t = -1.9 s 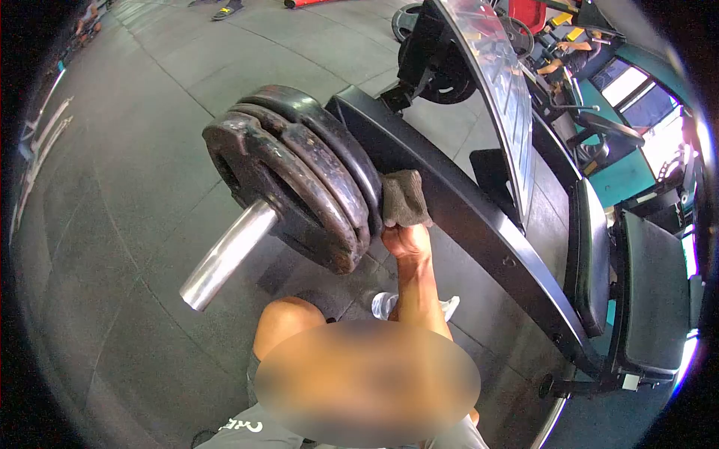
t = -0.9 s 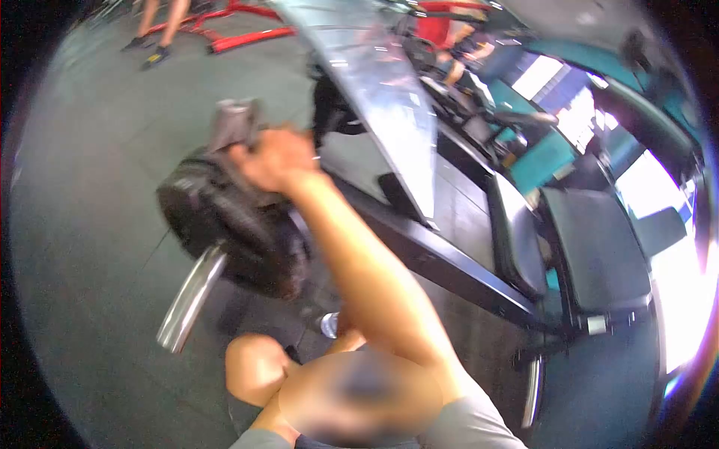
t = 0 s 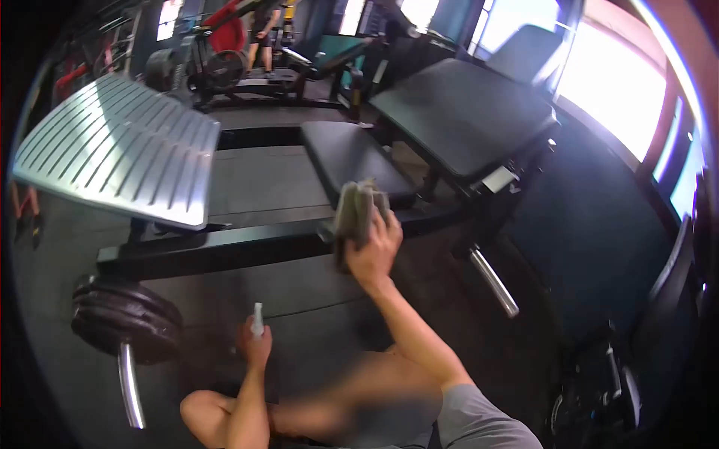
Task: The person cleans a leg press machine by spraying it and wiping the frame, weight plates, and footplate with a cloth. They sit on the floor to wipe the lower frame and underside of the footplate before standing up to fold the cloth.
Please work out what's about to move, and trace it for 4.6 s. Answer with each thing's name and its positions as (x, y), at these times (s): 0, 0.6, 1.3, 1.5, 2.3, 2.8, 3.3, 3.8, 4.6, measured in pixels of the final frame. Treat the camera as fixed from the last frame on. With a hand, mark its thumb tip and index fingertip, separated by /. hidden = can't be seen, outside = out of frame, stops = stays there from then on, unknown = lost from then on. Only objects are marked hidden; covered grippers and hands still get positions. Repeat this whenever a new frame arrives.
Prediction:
olive-gray cloth: (357, 217) (392, 212) (415, 221) (418, 222) (349, 205) (351, 209) (244, 236) (383, 217) (441, 264)
clear spray bottle with white nozzle: (256, 329) (245, 339) (245, 340) (250, 341) (246, 333) (248, 330) (246, 336) stops
left hand: (263, 328)/(253, 319) (247, 330)/(244, 326) (243, 327)/(241, 328) (250, 328)/(249, 328) (251, 329)/(247, 328) (255, 327)/(245, 323) (251, 331)/(249, 328) (247, 331)/(247, 329) (245, 329)/(234, 316)
right hand: (348, 240)/(368, 209) (385, 239)/(396, 214) (415, 240)/(421, 223) (436, 203)/(421, 203) (347, 204)/(348, 179) (353, 231)/(362, 199) (222, 262)/(217, 228) (395, 227)/(401, 208) (460, 259)/(454, 257)

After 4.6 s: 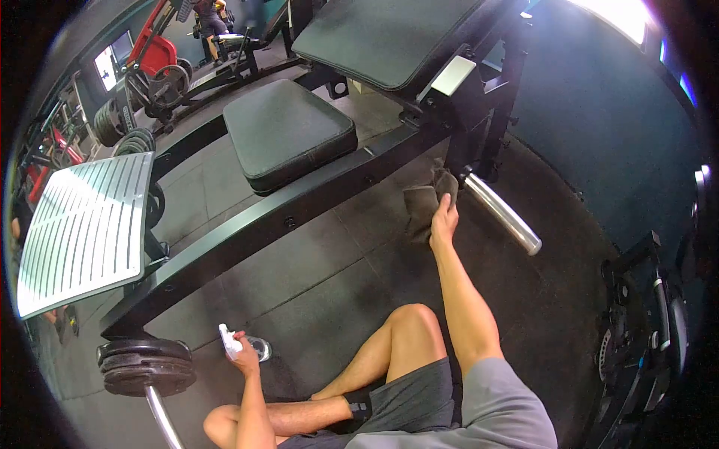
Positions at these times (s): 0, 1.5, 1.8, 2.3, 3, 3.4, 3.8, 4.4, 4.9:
olive-gray cloth: (427, 204) (469, 147) (437, 162) (385, 219) (338, 227) (284, 220) (337, 240) (335, 222) (283, 252)
left hand: (239, 336)/(226, 327) (238, 334)/(220, 322) (239, 334)/(220, 324) (238, 335)/(221, 326) (238, 334)/(237, 334) (240, 336)/(238, 335) (239, 336)/(235, 334) (242, 338)/(238, 335) (244, 336)/(239, 339)
right hand: (447, 193)/(442, 190) (467, 153)/(481, 146) (441, 164)/(440, 161) (399, 219)/(403, 208) (368, 191)/(375, 186) (284, 234)/(288, 212) (371, 200)/(394, 192) (368, 181)/(379, 172) (283, 222)/(294, 207)

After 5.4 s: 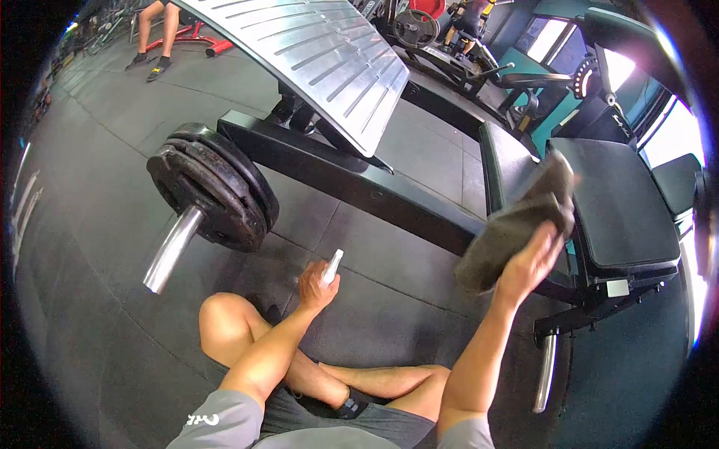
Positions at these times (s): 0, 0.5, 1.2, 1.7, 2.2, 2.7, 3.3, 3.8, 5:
olive-gray cloth: (520, 222) (447, 229) (445, 233) (445, 228) (448, 228) (470, 182) hidden hidden hidden
clear spray bottle with white nozzle: (324, 274) (325, 269) hidden outside (327, 359) (265, 254) hidden hidden hidden
right hand: (547, 228)/(552, 213) (451, 201)/(464, 214) (437, 230)/(461, 196) (456, 201)/(460, 203) (464, 209)/(464, 214) (477, 148)/(483, 170) unknown

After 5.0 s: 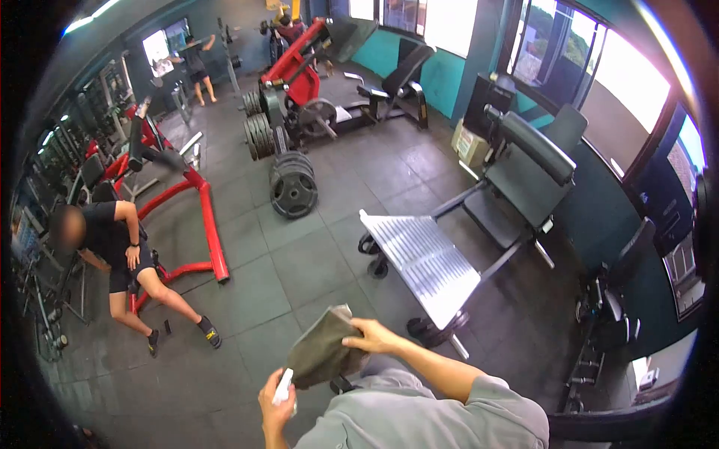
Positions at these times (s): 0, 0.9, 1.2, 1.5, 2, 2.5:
olive-gray cloth: (324, 348) (287, 216) (289, 192) (290, 178) (284, 188) (314, 172)
clear spray bottle with white nozzle: (285, 393) (247, 237) (254, 198) (262, 172) (277, 161) (290, 140)
left hand: (292, 384)/(282, 369) (256, 237)/(257, 231) (263, 199)/(268, 190) (268, 175)/(284, 160) (281, 168)/(284, 165) (295, 144)/(298, 144)
right hand: (344, 342)/(346, 330) (305, 205)/(309, 209) (301, 187)/(306, 193) (278, 187)/(284, 188) (286, 204)/(298, 209) (317, 196)/(316, 198)

